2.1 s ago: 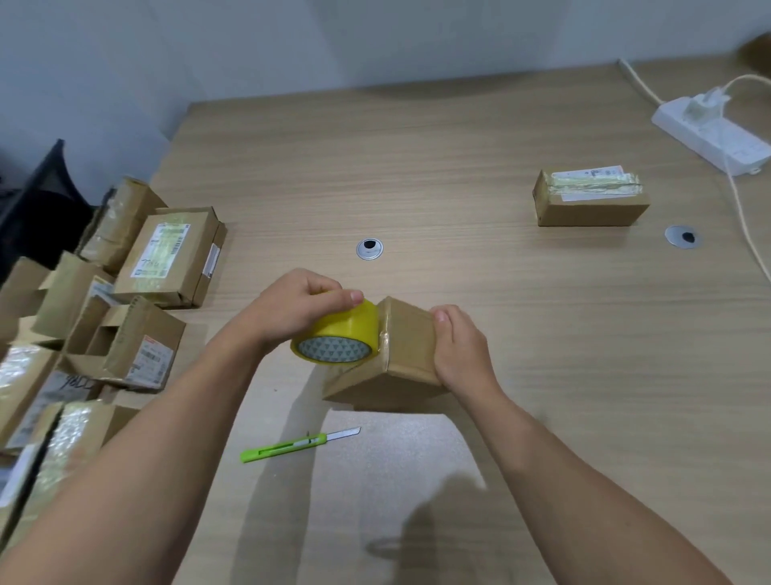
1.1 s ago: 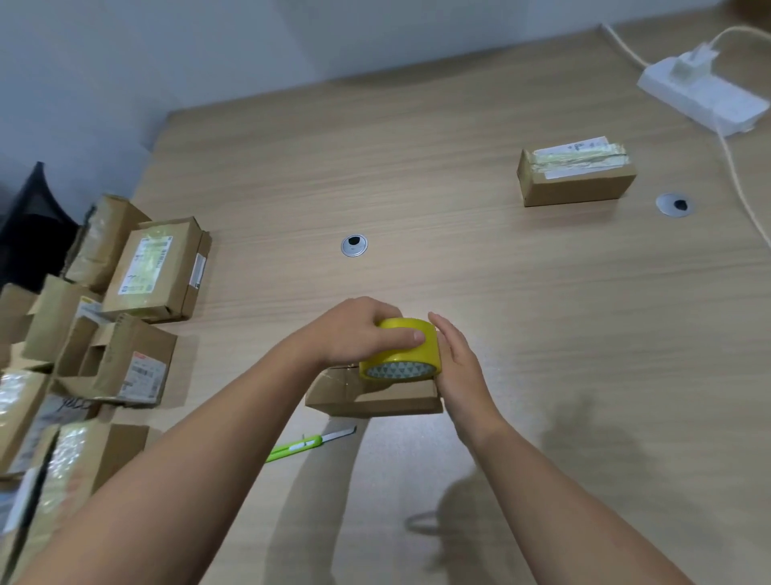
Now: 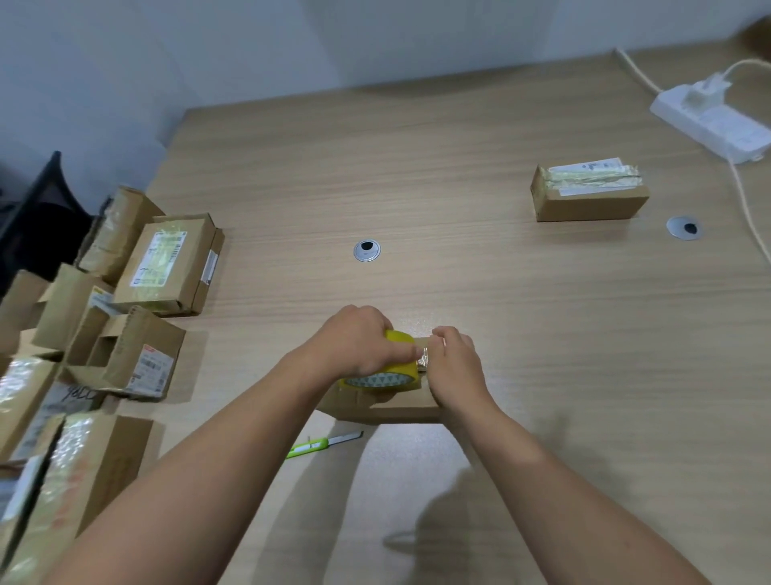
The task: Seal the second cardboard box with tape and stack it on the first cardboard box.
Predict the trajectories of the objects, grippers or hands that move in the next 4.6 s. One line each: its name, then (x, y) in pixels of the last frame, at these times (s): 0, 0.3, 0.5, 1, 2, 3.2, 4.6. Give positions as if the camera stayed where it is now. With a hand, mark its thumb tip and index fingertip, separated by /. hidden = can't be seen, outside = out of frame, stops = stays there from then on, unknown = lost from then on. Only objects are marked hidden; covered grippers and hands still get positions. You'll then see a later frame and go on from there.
brown cardboard box: (385, 392) (377, 391) (378, 391) (384, 382) (376, 383) (362, 387) (381, 363)
yellow tape roll: (384, 364) (382, 360) (376, 360) (338, 363) (293, 374) (287, 393) (326, 334)
left hand: (421, 345)/(377, 355) (407, 337)/(387, 349) (392, 346)/(376, 364) (371, 344)/(346, 358) (327, 350)/(296, 368) (327, 372)/(296, 389) (339, 316)/(319, 327)
right hand: (438, 335)/(431, 331) (428, 337)/(429, 327) (429, 336)/(429, 326) (428, 337)/(422, 343) (426, 335)/(423, 329) (364, 357)/(377, 321) (371, 404)/(396, 319)

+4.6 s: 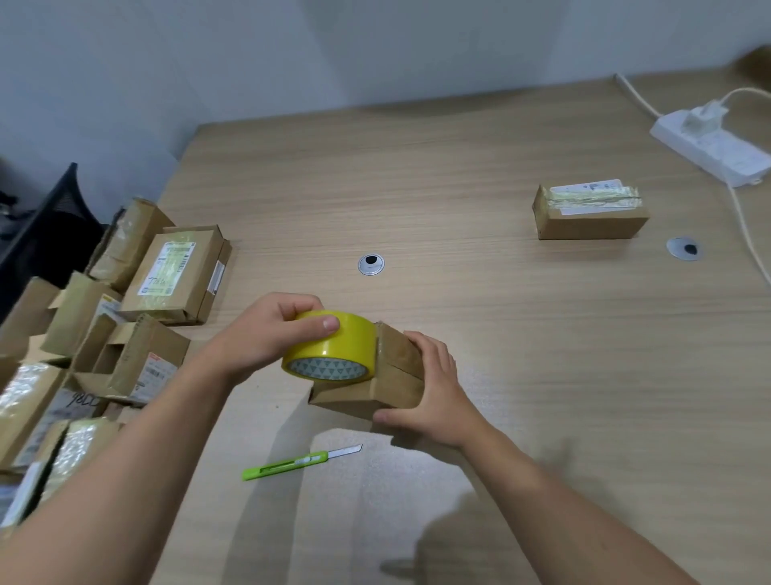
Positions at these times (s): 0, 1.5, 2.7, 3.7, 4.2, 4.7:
brown cardboard box: (383, 376) (414, 388) (399, 382) (400, 383) (410, 382) (419, 379)
yellow tape roll: (330, 347) (369, 365) (308, 373) (304, 377) (334, 391) (354, 383)
left hand: (343, 330)/(323, 340) (416, 348)/(374, 347) (353, 345)/(310, 357) (345, 358)/(305, 367) (370, 369)/(334, 382) (375, 351)/(363, 363)
right hand: (373, 417)/(399, 333) (448, 356)/(436, 328) (422, 332)/(422, 346) (425, 334)/(421, 349) (436, 338)/(430, 348) (450, 335)/(438, 312)

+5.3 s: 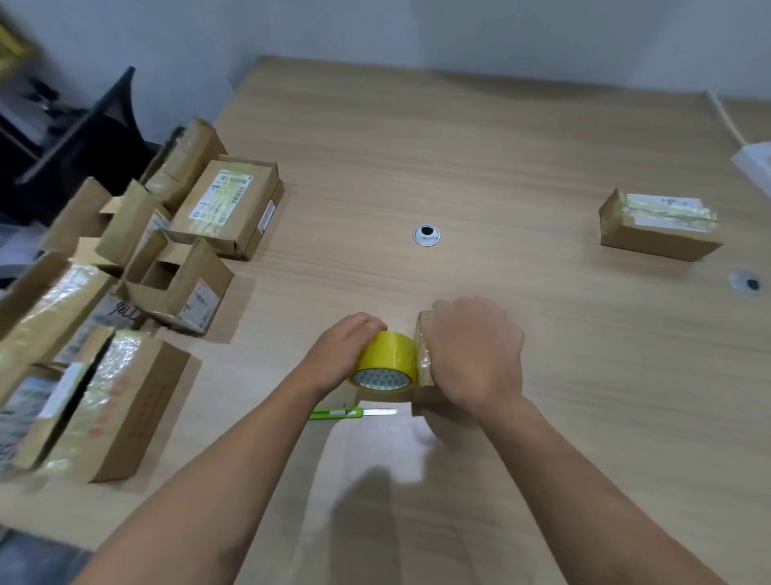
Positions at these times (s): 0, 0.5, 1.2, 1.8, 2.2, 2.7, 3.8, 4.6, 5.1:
brown cardboard box: (434, 359) (436, 361) (434, 361) (434, 362) (432, 362) (433, 362) (435, 363) (468, 354) (468, 354)
yellow tape roll: (384, 362) (382, 364) (382, 364) (382, 364) (382, 364) (382, 364) (382, 367) (316, 343) (294, 395)
green utility knife: (341, 414) (337, 409) (345, 311) (358, 291) (366, 292) (329, 290) (313, 376) stops
left hand: (376, 324)/(388, 336) (330, 405)/(334, 397) (347, 327)/(360, 318) (360, 290)/(371, 295) (364, 290)/(374, 296) (330, 299)/(344, 291) (414, 344)/(415, 344) (326, 293)/(329, 300) (310, 397)/(314, 380)
right hand: (432, 320)/(434, 309) (443, 316)/(440, 297) (444, 317)/(439, 302) (443, 319)/(438, 307) (443, 317)/(438, 304) (444, 320)/(438, 308) (444, 320)/(438, 313) (333, 306)/(340, 310) (330, 348)/(326, 358)

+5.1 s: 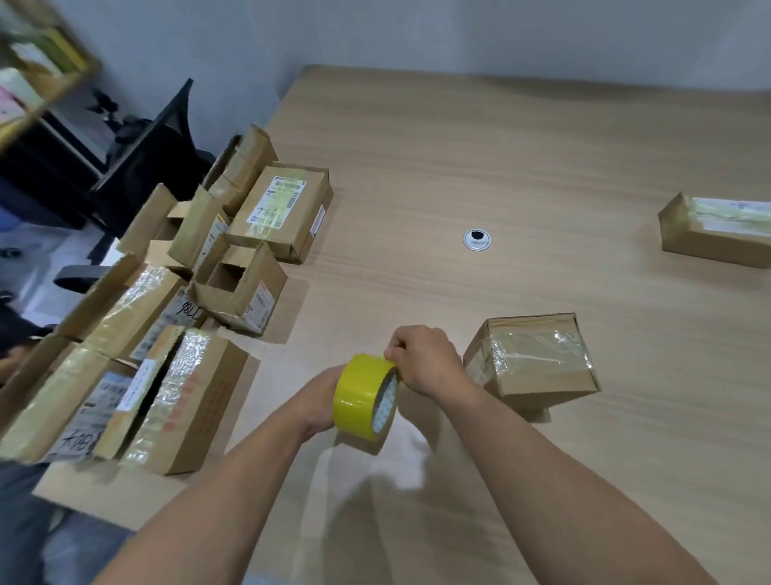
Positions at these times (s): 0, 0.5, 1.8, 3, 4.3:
brown cardboard box: (530, 362) (530, 362) (518, 376) (515, 355) (517, 358)
yellow tape roll: (366, 397) (379, 416) (438, 443) stops
left hand: (374, 400)/(377, 383) (348, 428)/(356, 436) (477, 323)/(485, 340) (502, 319)/(515, 352) (495, 325)/(502, 358)
right hand: (392, 351)/(391, 361) (401, 372)/(398, 376) (508, 283)/(498, 287) (571, 330)/(576, 321) (588, 341)/(577, 327)

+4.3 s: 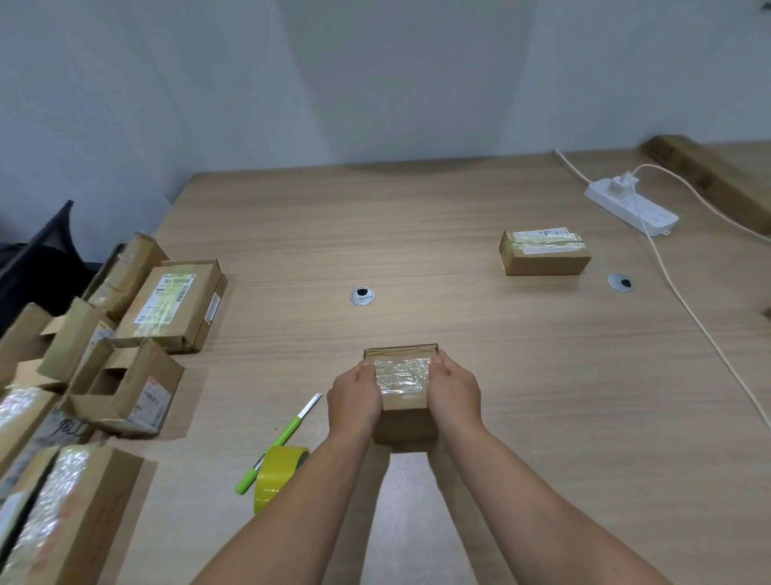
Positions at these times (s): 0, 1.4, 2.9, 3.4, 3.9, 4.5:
brown cardboard box: (402, 391) (413, 404) stops
left hand: (364, 365)/(370, 392) (405, 394)/(371, 379) (388, 378)/(374, 389) (362, 383)/(363, 385) (398, 393)/(373, 374) (377, 397)/(377, 377)
right hand: (439, 360)/(436, 350) (417, 385)/(464, 380) (425, 376)/(459, 382) (457, 378)/(462, 378) (421, 390)/(460, 370) (446, 388)/(463, 367)

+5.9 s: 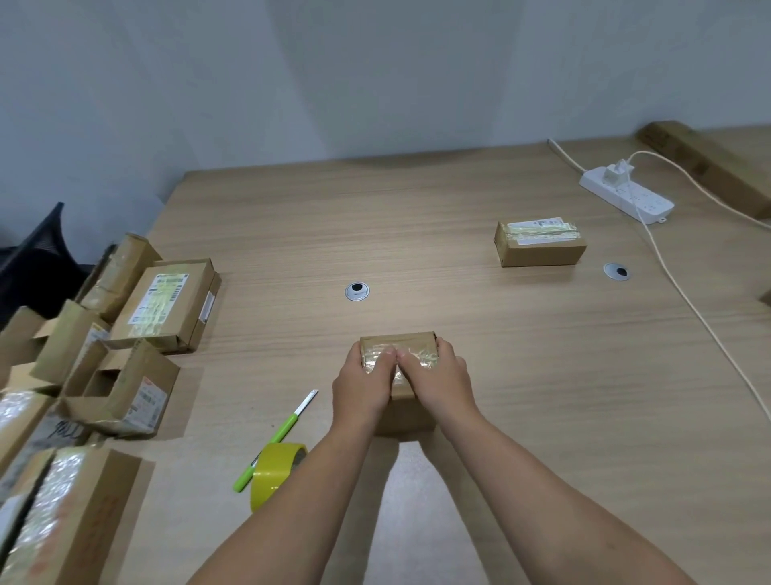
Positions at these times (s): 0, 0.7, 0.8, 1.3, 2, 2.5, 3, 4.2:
left hand: (388, 346)/(388, 348) (366, 352)/(374, 342) (372, 346)/(380, 353) (362, 348)/(370, 353) (384, 359)/(376, 340) (357, 363)/(374, 343) (345, 374)/(355, 368) (368, 376)/(364, 373)
right hand: (399, 348)/(427, 337) (429, 343)/(428, 336) (415, 340)/(427, 339) (429, 341)/(421, 344) (410, 355)/(421, 339) (442, 354)/(422, 358) (439, 364)/(443, 369) (451, 370)/(445, 372)

